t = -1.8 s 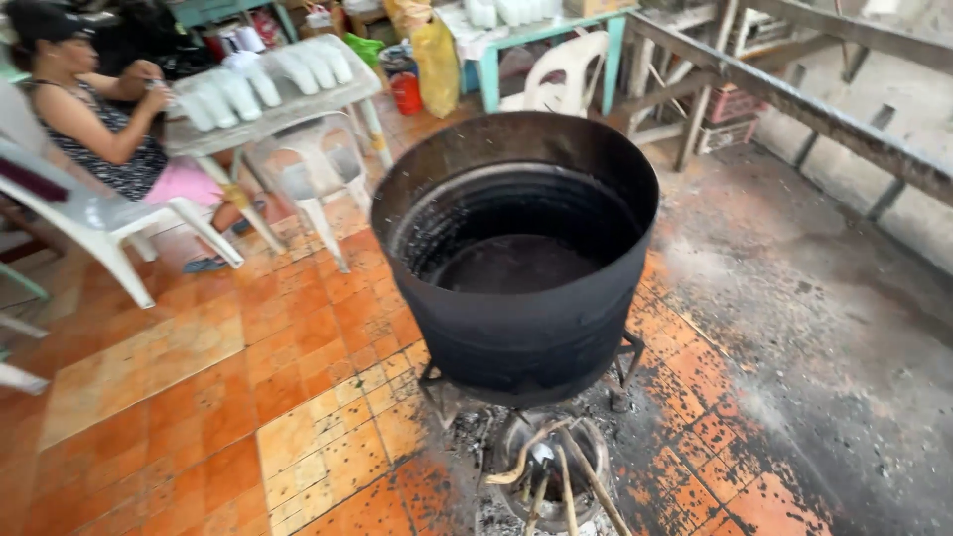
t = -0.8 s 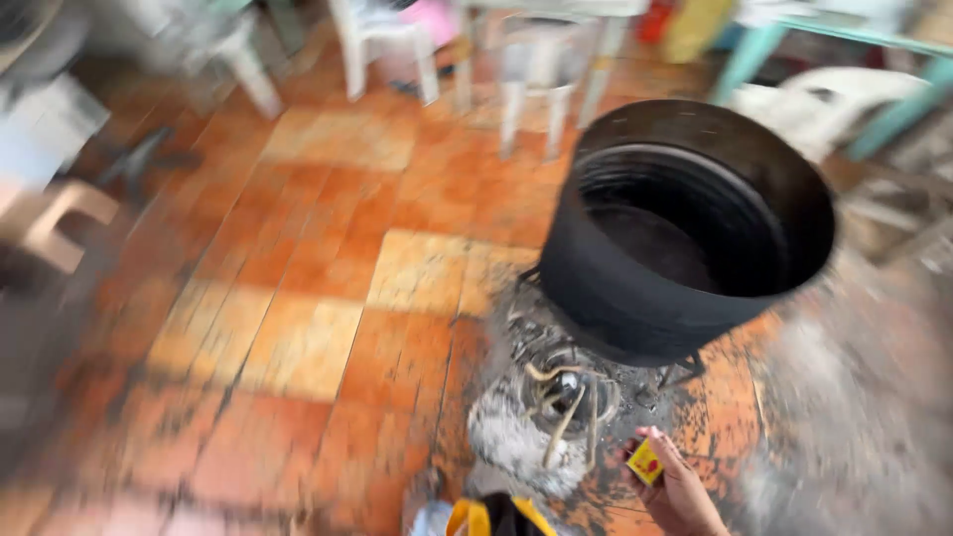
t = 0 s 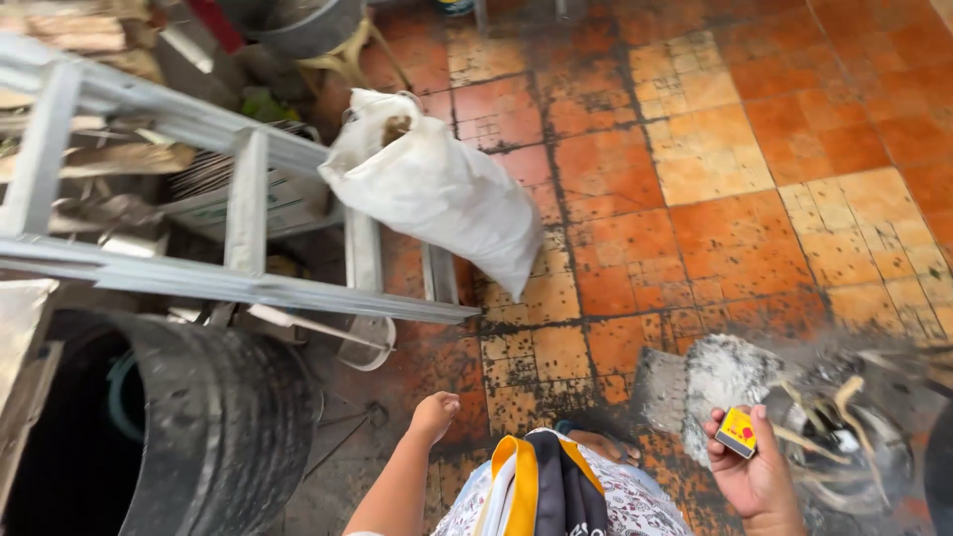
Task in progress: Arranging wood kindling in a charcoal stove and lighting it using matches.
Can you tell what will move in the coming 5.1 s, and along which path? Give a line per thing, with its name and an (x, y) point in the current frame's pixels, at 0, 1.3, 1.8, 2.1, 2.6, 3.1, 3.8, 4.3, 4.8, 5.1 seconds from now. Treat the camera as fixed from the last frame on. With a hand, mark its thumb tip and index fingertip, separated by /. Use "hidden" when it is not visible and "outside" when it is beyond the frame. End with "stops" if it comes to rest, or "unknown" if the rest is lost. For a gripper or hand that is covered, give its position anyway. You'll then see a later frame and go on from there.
yellow matchbox sleeve: (737, 432) (710, 282) hidden hidden hidden outside hidden hidden hidden hidden
bundle of thin kindling sticks: hidden hidden outside outside outside outside outside outside (340, 19) (342, 16)
left hand: (455, 402)/(457, 401) (469, 381)/(463, 381) (499, 184)/(495, 189) (506, 91)/(505, 96) (457, 44)/(458, 53) outside outside (313, 5)/(320, 38) outside/(340, 31) (358, 18)/(359, 31)
right hand: (758, 409)/(740, 414) (726, 247)/(698, 257) unknown

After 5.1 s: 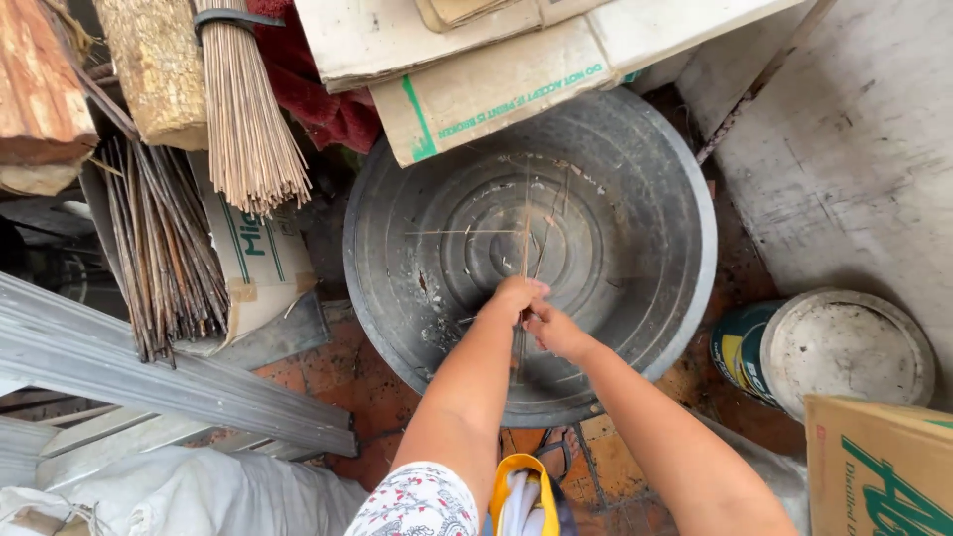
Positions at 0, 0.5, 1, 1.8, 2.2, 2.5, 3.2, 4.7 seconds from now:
bundle of thin kindling sticks: (526, 275) (543, 251) (518, 322) outside outside outside outside outside
left hand: (551, 288)/(541, 285) (550, 260)/(534, 268) (519, 332)/(507, 334) outside outside outside unknown
right hand: (525, 319)/(520, 308) (617, 338)/(619, 318) (546, 360)/(549, 293) outside outside outside outside outside

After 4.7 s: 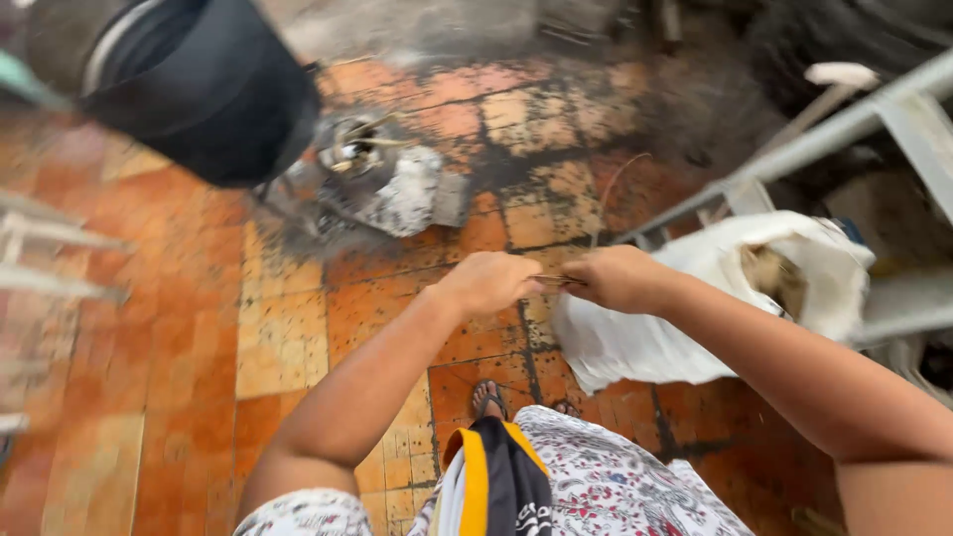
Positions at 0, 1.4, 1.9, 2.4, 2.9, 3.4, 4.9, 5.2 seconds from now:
bundle of thin kindling sticks: (552, 278) (375, 264) (289, 255) (346, 161) (353, 118) (294, 80) (353, 157) (352, 154)
left hand: (542, 293)/(531, 285) (389, 263)/(398, 256) (267, 240)/(286, 236) (295, 177)/(311, 170) (329, 106)/(348, 109) (284, 54)/(296, 77) (364, 148)/(362, 148) (367, 149)/(359, 152)
right hand: (567, 288)/(576, 285) (393, 294)/(404, 291) (354, 269)/(361, 205) (434, 184)/(426, 147) (381, 157)/(387, 153) (335, 115)/(348, 119) (424, 126)/(421, 135) (417, 141)/(424, 153)

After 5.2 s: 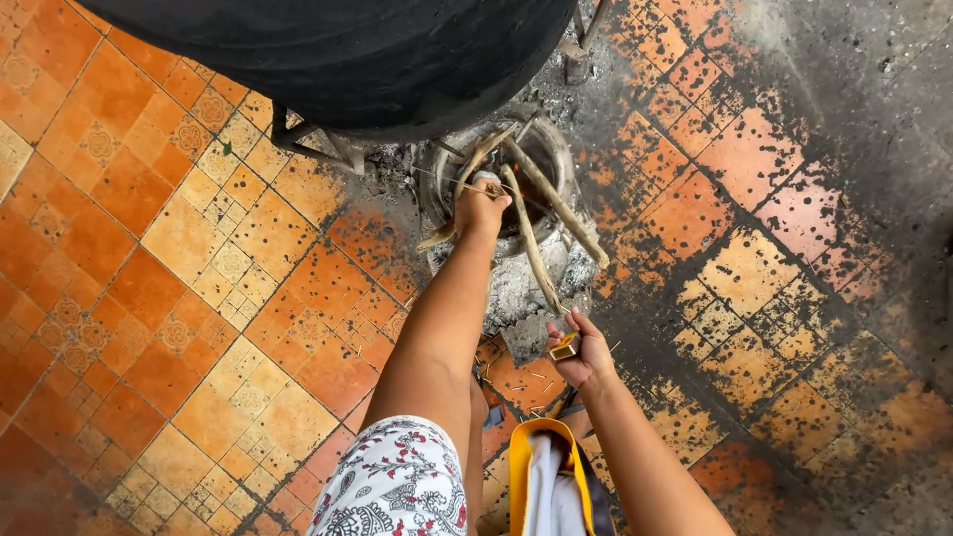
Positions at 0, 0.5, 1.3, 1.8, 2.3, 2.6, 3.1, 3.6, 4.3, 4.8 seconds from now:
yellow matchbox sleeve: (564, 347) (568, 340) outside outside hidden hidden hidden hidden hidden hidden
bundle of thin kindling sticks: (479, 197) (473, 177) (479, 234) hidden hidden hidden hidden hidden hidden hidden
left hand: (511, 201)/(498, 186) (504, 193)/(488, 181) (310, 466)/(316, 433) outside outside outside outside outside (360, 367)/(355, 368) (390, 324)/(389, 321)
right hand: (572, 307)/(565, 317) (582, 305)/(572, 310) (660, 532)/(661, 531) outside outside outside outside unknown

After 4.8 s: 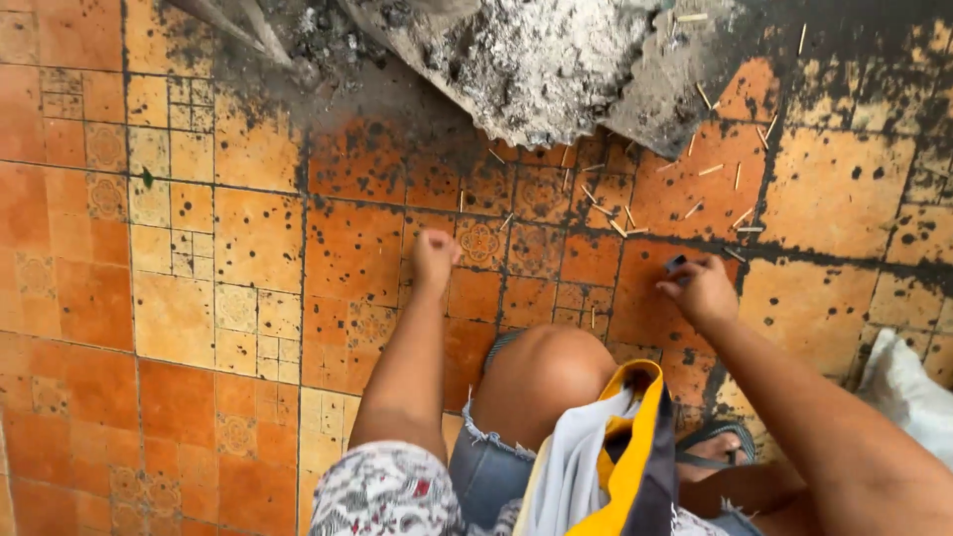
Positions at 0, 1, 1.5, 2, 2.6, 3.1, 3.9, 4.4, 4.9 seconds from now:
yellow matchbox sleeve: hidden hidden hidden (817, 187) (851, 198) (870, 204) (841, 200) (824, 198) (860, 207)
dark matchbox inner tray: (677, 268) (654, 216) (711, 196) (830, 172) (870, 182) (895, 186) (840, 195) (849, 191) (884, 189)
bunch of wooden matchsticks: (610, 217) (610, 217) (610, 217) (610, 217) (610, 217) (608, 220) (757, 174) (784, 171) (824, 178)
left hand: (450, 245)/(446, 242) (574, 212)/(570, 205) (709, 180)/(718, 181) (638, 207)/(623, 217) (613, 236)/(624, 224) (608, 226)/(607, 223) (747, 175)/(748, 161) (789, 176)/(777, 138) (643, 231)/(636, 223)
right hand: (659, 290)/(669, 281) (647, 231)/(653, 201) (673, 202)/(697, 172) (765, 180)/(798, 147) (799, 185)/(839, 153) (818, 187)/(870, 150) (764, 195)/(795, 158) (784, 194)/(817, 157) (811, 196)/(854, 160)

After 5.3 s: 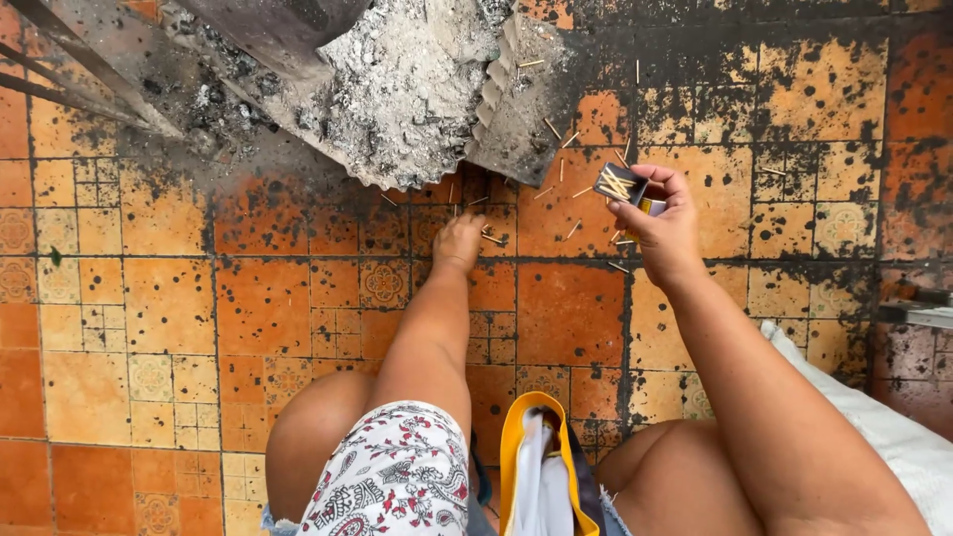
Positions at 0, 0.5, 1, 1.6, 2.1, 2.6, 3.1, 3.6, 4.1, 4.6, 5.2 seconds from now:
yellow matchbox sleeve: (649, 207) (656, 211) (658, 218) (643, 220) (638, 217) (638, 240) (621, 247) (615, 250) (608, 251) (615, 233) (656, 207)
dark matchbox inner tray: (619, 185) (631, 186) (630, 194) (614, 201) (606, 198) (611, 216) (601, 216) (598, 221) (589, 222) (590, 219) (629, 167)
bunch of wooden matchsticks: (615, 185) (624, 185) (624, 193) (610, 202) (604, 199) (601, 215) (591, 212) (588, 217) (581, 219) (585, 220) (638, 170)
left hand: (478, 229)/(480, 225) (478, 208)/(472, 208) (484, 238)/(481, 233) (530, 202)/(525, 202) (574, 192)/(569, 176) (380, 207)/(377, 207) (409, 193)/(396, 196) (458, 200)/(446, 203) (469, 214)/(457, 213) (579, 215)/(565, 206) (614, 169)/(619, 132)
right hand: (611, 202)/(639, 167) (618, 205)/(647, 171) (620, 211)/(648, 177) (607, 219)/(630, 186) (599, 219)/(623, 184) (599, 231)/(631, 200) (586, 232)/(621, 209) (583, 235)/(617, 211) (576, 237)/(608, 214) (576, 235)/(597, 195) (626, 176)/(646, 139)

